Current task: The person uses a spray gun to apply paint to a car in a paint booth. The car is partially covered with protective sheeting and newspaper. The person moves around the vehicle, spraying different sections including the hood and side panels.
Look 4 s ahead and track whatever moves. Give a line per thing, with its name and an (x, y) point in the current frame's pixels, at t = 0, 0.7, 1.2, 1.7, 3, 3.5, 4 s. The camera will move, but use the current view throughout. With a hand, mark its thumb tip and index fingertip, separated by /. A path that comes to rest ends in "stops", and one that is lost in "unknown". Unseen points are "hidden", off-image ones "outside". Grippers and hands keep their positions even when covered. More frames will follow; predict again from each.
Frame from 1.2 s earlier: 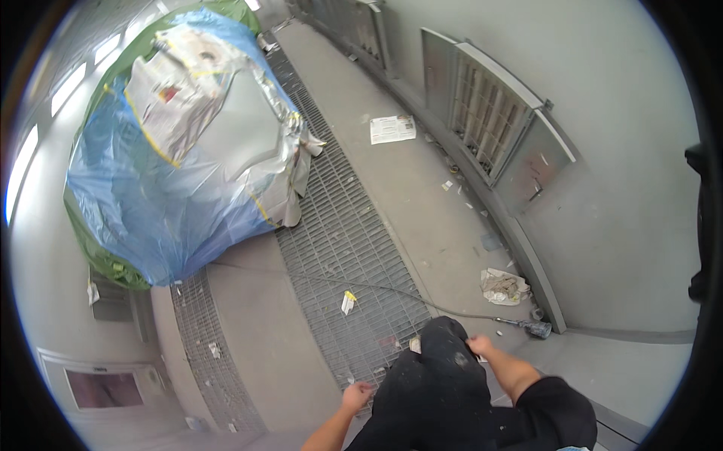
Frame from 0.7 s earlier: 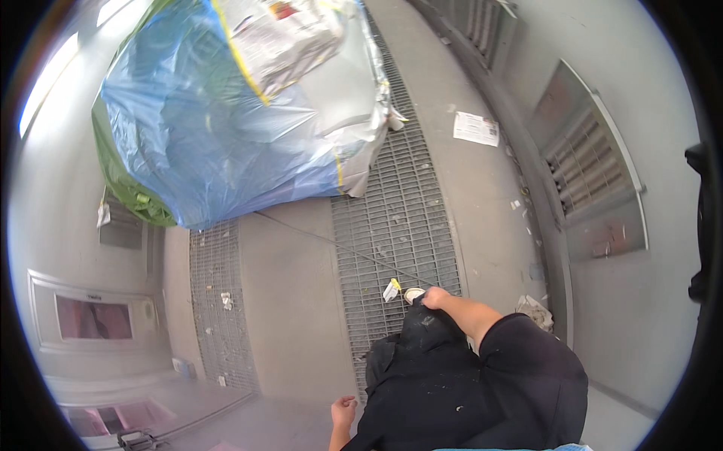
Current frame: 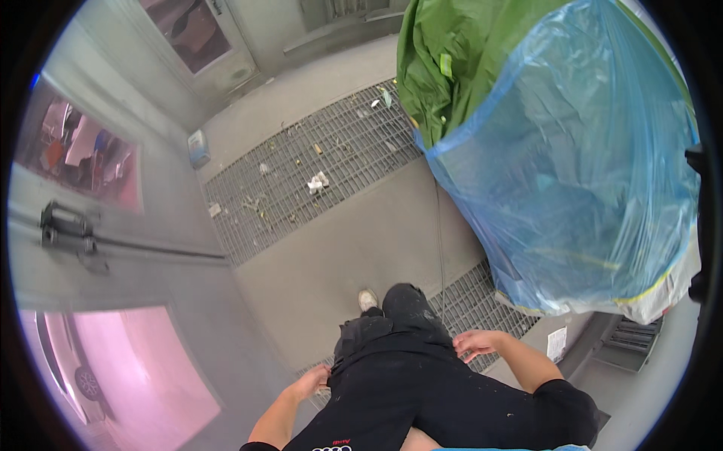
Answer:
left hand: (330, 374)/(333, 371) (274, 133)/(281, 134) (316, 28)/(310, 36) outside outside (535, 1)/(534, 2) outside
right hand: (456, 354)/(451, 351) (393, 128)/(388, 134) (362, 41)/(368, 50) (411, 6)/(410, 13) (521, 11)/(521, 13) (541, 15)/(541, 18) (555, 16)/(554, 18)

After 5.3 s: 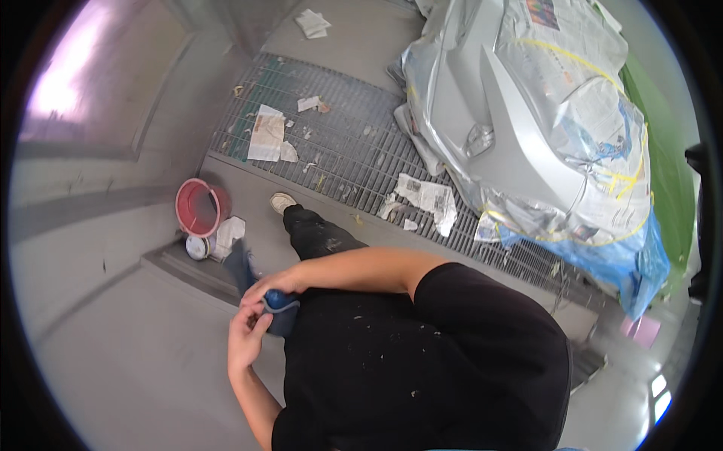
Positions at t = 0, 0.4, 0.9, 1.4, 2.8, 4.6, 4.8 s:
red plastic bucket: (202, 206) (202, 206) (202, 206) (203, 209) (217, 191) (573, 364) (592, 363)
dark blue-grey cloth: (275, 304) (290, 225) (312, 286) (304, 307) (280, 283) (585, 378) (602, 374)
left hand: (264, 314)/(262, 310) (210, 227)/(206, 223) (216, 249)/(207, 238) (230, 240)/(221, 232) (211, 210)/(207, 207) (570, 367)/(567, 364) (590, 364)/(588, 361)
right hand: (246, 302)/(245, 306) (286, 232)/(297, 226) (298, 280)/(308, 278) (286, 290)/(297, 289) (249, 295)/(277, 291) (567, 368)/(569, 361) (590, 365)/(592, 359)

